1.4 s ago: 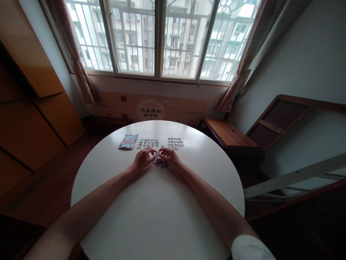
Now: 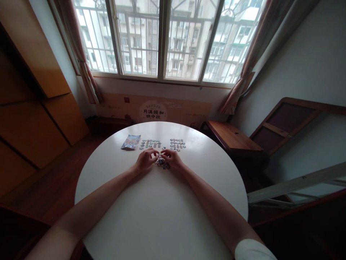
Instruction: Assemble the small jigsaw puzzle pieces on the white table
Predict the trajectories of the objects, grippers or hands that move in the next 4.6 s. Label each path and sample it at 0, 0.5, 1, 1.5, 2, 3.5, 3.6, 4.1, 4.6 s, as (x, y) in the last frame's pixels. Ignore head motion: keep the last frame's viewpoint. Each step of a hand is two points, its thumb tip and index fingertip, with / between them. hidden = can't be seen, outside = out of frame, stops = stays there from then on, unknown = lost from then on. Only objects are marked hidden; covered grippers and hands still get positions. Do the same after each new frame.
small jigsaw puzzle piece: (161, 153) (160, 153) (159, 153) (159, 155) (159, 155) (183, 148) stops
right hand: (161, 155)/(160, 154) (161, 155)/(160, 156) (161, 156)/(160, 157) (161, 156)/(160, 157) (161, 156)/(160, 157) (182, 148)/(182, 150) (183, 148)/(182, 150) (186, 154)/(184, 154) (186, 149)/(185, 149)

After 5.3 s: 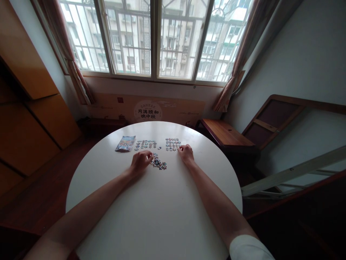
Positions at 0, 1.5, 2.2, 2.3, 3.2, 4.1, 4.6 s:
right hand: (180, 149)/(179, 149) (179, 149)/(177, 149) (179, 149)/(178, 149) (179, 148)/(178, 148) (161, 158)/(157, 156) stops

